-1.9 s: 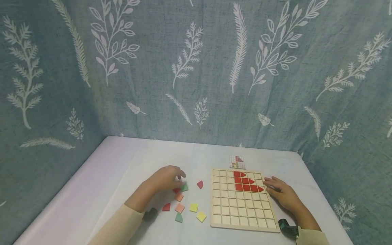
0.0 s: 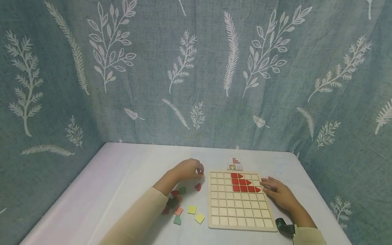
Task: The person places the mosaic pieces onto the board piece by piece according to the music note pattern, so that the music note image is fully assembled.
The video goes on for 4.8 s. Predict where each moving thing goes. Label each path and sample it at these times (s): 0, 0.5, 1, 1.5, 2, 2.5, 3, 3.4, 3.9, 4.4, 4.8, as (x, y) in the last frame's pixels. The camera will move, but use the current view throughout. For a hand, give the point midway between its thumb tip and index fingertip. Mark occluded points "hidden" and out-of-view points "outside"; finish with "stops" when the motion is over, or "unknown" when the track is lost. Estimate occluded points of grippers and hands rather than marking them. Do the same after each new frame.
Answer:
orange square tile: (200, 171) (217, 178) (232, 186) (238, 191) (239, 193) (239, 194) stops
left hand: (198, 175) (216, 181) (228, 191) (233, 194) (235, 195) (235, 196) (235, 197) (233, 197) (231, 195) (215, 189) (201, 184)

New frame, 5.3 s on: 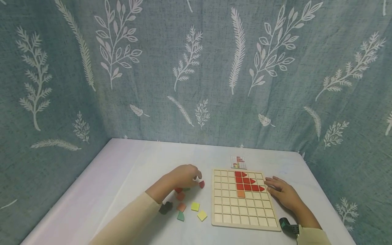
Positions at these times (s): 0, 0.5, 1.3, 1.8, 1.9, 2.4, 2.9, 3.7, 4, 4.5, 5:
green square tile: (186, 187) (186, 187) (186, 185) (192, 184) (194, 183) (209, 185) (222, 190) (237, 197) (242, 199) stops
left hand: (195, 182) (185, 182) (184, 188) (188, 185) (191, 184) (205, 186) (219, 192) (233, 200) (237, 202) stops

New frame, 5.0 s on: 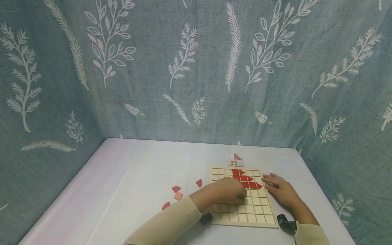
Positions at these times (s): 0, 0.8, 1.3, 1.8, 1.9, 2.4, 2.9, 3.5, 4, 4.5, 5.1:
orange square tile: (178, 196) (178, 196) (178, 196) (178, 196) (178, 196) (178, 196) (178, 196) (178, 196) (179, 194) (191, 193) (216, 198)
left hand: (237, 201) (236, 201) (229, 195) (213, 192) (211, 192) (199, 192) (184, 191) (177, 193) (175, 196) (189, 195) (211, 201)

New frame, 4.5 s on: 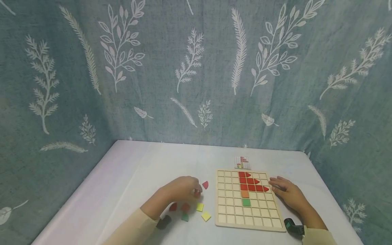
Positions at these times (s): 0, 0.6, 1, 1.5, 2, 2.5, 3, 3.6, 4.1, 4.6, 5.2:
orange square tile: (197, 194) (221, 200) (238, 208) (247, 212) stops
left hand: (195, 196) (217, 202) (234, 208) (243, 212) (244, 212) (246, 213) (245, 213) (224, 206) (209, 198) (197, 192) (187, 187)

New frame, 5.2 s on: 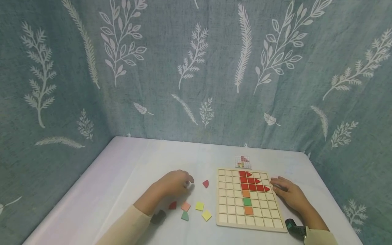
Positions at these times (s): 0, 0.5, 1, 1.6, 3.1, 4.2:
red quarter-circle tile: (206, 184) (206, 184) (207, 183) (225, 194) (249, 222) (252, 220)
left hand: (187, 186) (200, 183) (203, 186) (220, 196) (245, 223) (249, 219)

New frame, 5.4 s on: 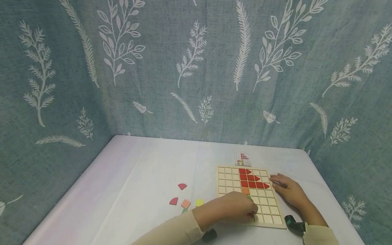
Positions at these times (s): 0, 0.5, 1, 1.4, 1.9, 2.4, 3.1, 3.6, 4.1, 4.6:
red quarter-circle tile: (182, 186) (182, 186) (182, 186) (182, 186) (182, 186) (182, 186) (182, 186) (183, 184) (193, 183) (215, 187)
left hand: (247, 218) (248, 216) (244, 215) (239, 210) (221, 201) (200, 195) (182, 186) (178, 187) (190, 183) (211, 190)

